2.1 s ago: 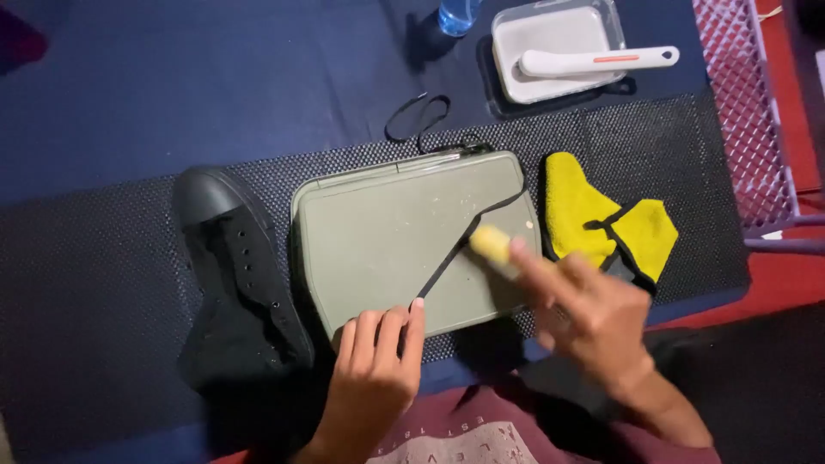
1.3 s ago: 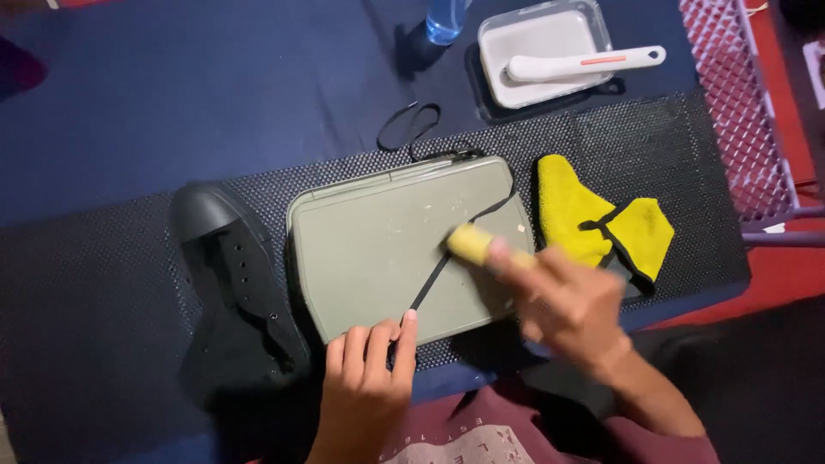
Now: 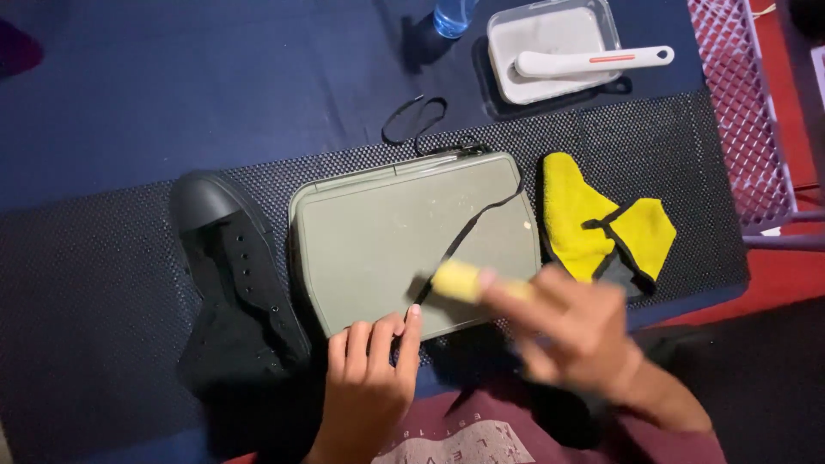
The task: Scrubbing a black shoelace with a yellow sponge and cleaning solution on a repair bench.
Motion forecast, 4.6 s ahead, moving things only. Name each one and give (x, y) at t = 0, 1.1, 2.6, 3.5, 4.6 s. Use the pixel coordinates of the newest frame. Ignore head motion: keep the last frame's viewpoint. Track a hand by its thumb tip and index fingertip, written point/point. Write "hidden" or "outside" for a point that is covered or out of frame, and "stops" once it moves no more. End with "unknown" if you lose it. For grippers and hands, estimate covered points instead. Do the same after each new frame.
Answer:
yellow scrubbing brush: (485, 287) (461, 324) (489, 280) (502, 212) (490, 214)
black shoelace: (476, 219) (473, 225) (483, 223) (467, 233) (455, 231)
left hand: (402, 325)/(416, 310) (402, 330)/(410, 324) (405, 338)/(418, 313) (394, 340)/(415, 309) (381, 338)/(403, 315)
right hand: (519, 319)/(484, 287) (495, 351)/(455, 321) (512, 311)/(488, 282) (533, 217)/(508, 206) (490, 246)/(488, 180)

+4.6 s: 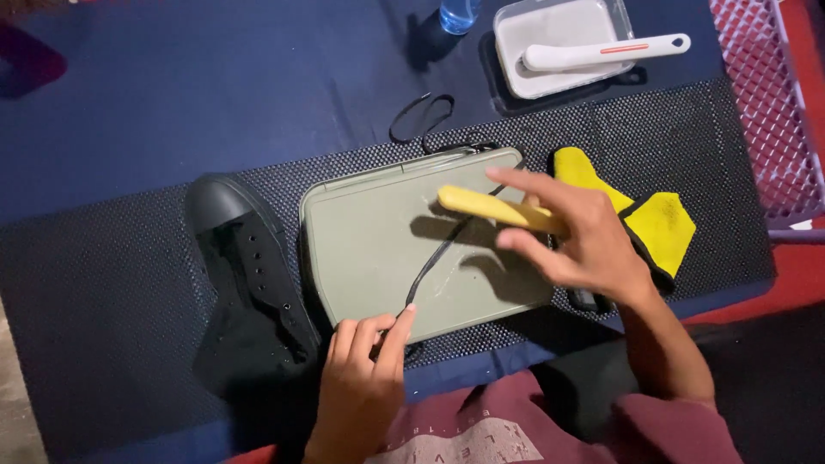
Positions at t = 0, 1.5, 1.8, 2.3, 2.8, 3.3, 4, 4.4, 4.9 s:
yellow scrubbing brush: (496, 209) (527, 235) (504, 265) (510, 258) (512, 254) (518, 251) (525, 234) (571, 194) (522, 179)
black shoelace: (462, 227) (479, 225) (484, 218) (487, 218) (466, 236) (471, 233) (477, 225) (478, 221) (487, 216)
left hand: (389, 332)/(411, 310) (398, 340)/(412, 320) (391, 344)/(406, 320) (372, 357)/(392, 325) (374, 353)/(382, 328) (370, 362)/(379, 334) (373, 362)/(385, 336) (372, 366)/(381, 336) (422, 284)/(426, 294)
right hand: (496, 241)/(493, 174) (558, 267)/(529, 230) (532, 302)/(501, 264) (544, 293)/(513, 254) (551, 295)/(518, 252) (553, 283)/(525, 246) (553, 271)/(534, 231) (567, 214)/(574, 185) (547, 198)/(519, 182)

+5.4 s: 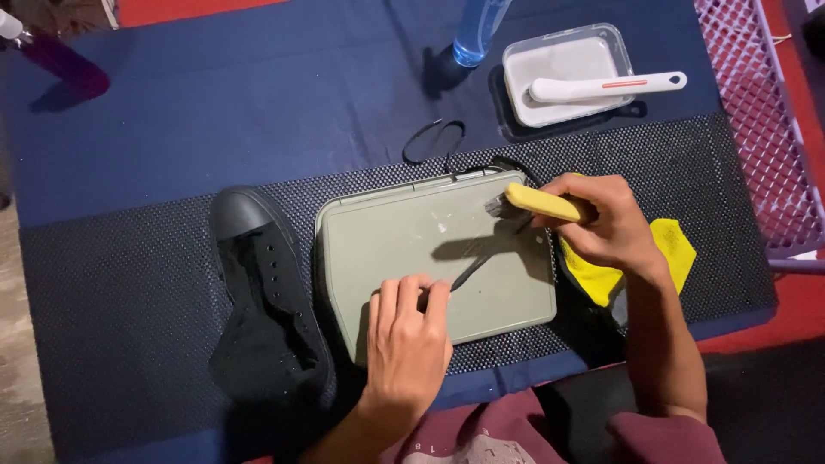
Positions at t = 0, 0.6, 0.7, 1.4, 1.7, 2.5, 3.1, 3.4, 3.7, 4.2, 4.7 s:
yellow scrubbing brush: (550, 205) (539, 222) (518, 263) (492, 314) (514, 270) (536, 244) (513, 273) (504, 282) (518, 263) (522, 267) (522, 259)
black shoelace: (498, 249) (495, 236) (506, 222) (508, 227) (506, 223) (494, 227) (510, 219) stops
left hand: (411, 318)/(440, 293) (429, 307)/(437, 303) (426, 305)/(440, 301) (431, 317)/(432, 317) (428, 320)/(429, 317) (425, 317)/(432, 312) (429, 321)/(435, 313) (430, 321)/(434, 314) (423, 324)/(432, 311) stops
right hand: (537, 216)/(535, 210) (542, 239)/(535, 205) (528, 281)/(522, 246) (529, 326)/(500, 296) (547, 306)/(515, 265) (564, 276)/(535, 240) (548, 308)/(509, 271) (532, 307)/(499, 279) (551, 302)/(521, 262) (556, 301)/(525, 264) (553, 298)/(521, 256)

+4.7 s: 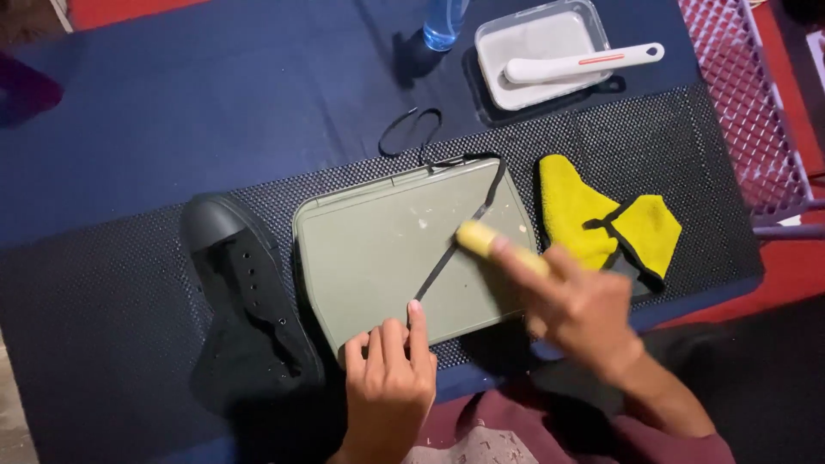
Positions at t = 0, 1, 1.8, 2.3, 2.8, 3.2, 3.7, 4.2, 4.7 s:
yellow scrubbing brush: (503, 250) (466, 304) (474, 287) (494, 267) (513, 188) (493, 190) (497, 218) (474, 200) (462, 320)
black shoelace: (485, 209) (482, 212) (485, 210) (485, 210) (478, 217) (478, 218) (467, 249) (473, 224) (473, 216)
left hand: (404, 332)/(414, 311) (401, 333)/(415, 310) (408, 332)/(417, 309) (408, 335)/(418, 310) (422, 321)/(413, 304) (403, 316)/(413, 315) (395, 323)/(408, 323) (395, 325)/(411, 311) (403, 317)/(405, 332)
right hand: (537, 287)/(501, 248) (499, 321)/(454, 297) (510, 319)/(468, 286) (530, 299)/(493, 264) (528, 198)/(507, 184) (520, 195)/(502, 187) (513, 207)/(491, 207) (511, 206)/(496, 195) (476, 328)/(454, 310)

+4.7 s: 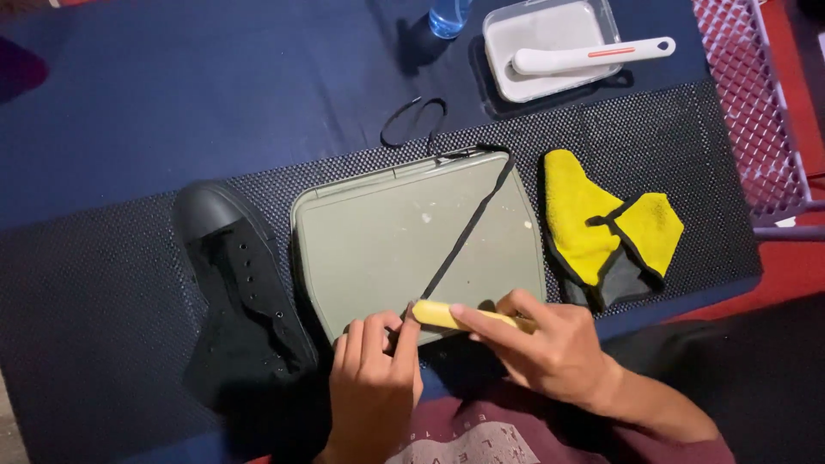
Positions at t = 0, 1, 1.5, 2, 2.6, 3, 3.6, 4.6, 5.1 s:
yellow scrubbing brush: (467, 318) (493, 276) (493, 272) (498, 263) (479, 297) (487, 266) (494, 262) (453, 301) (461, 295)
black shoelace: (480, 211) (484, 211) (483, 212) (484, 212) (488, 213) (483, 211) (481, 217) (460, 204) (471, 207)
left hand: (406, 315)/(407, 330) (400, 323)/(416, 314) (399, 323)/(415, 312) (398, 329)/(417, 314) (374, 366)/(385, 327) (431, 325)/(419, 299) (404, 319)/(408, 306) (394, 331)/(405, 310) (392, 335)/(410, 309)
right hand: (480, 326)/(459, 308) (511, 294)/(494, 274) (504, 286)/(495, 263) (505, 272)/(501, 253) (484, 309)/(474, 291) (491, 283)/(490, 255) (518, 275)/(497, 262) (463, 315)/(444, 297) (471, 304)/(453, 290)

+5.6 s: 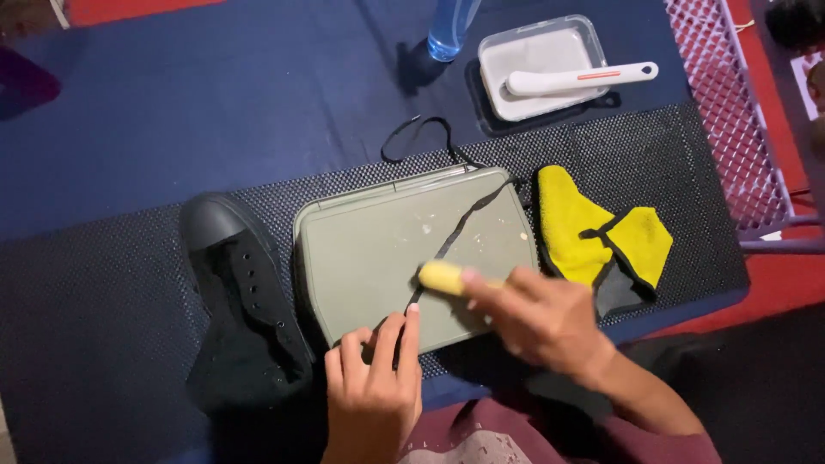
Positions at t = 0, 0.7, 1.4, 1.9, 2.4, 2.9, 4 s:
yellow scrubbing brush: (470, 284) (540, 105) (457, 312) (475, 289) (497, 251) (516, 232) (514, 252)
black shoelace: (472, 210) (473, 209) (468, 210) (470, 219) (475, 217) (466, 228) (474, 225)
right hand: (487, 298)/(468, 280) (537, 112)/(536, 95) (488, 324)/(456, 303) (491, 305)/(473, 282) (507, 265)/(501, 241) (525, 243)/(518, 220) (524, 273)/(522, 244)

